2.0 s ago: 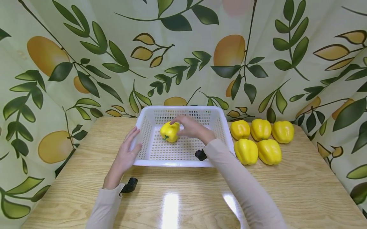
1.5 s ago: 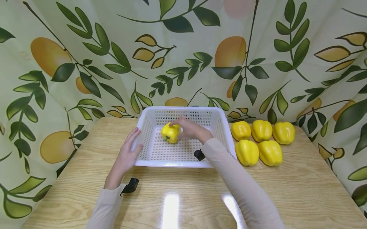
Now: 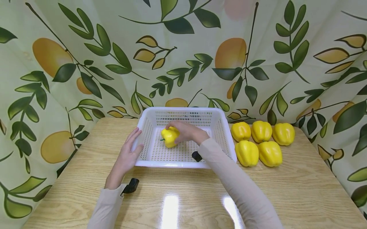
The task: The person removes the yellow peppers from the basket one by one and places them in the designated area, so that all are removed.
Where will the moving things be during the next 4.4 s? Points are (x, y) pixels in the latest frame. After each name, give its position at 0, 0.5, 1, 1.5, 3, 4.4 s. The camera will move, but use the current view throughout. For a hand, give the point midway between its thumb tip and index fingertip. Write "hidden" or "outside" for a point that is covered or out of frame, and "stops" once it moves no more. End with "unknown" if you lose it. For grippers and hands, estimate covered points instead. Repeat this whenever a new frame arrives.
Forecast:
yellow bell pepper: (170, 137) (171, 138) (171, 140) (172, 139) (180, 129) (202, 124)
right hand: (172, 137) (172, 140) (172, 142) (172, 141) (179, 129) (202, 123)

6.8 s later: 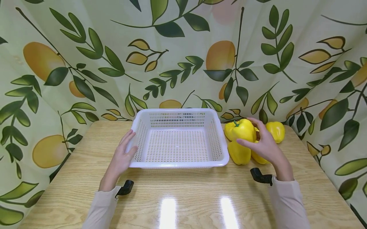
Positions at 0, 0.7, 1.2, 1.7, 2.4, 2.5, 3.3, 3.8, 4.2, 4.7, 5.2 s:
yellow bell pepper: (244, 132) (258, 134) (276, 136) (281, 138) (289, 142) (290, 143) (288, 151) stops
right hand: (247, 129) (265, 132) (281, 132) (287, 133) (295, 138) (296, 139) (296, 145) stops

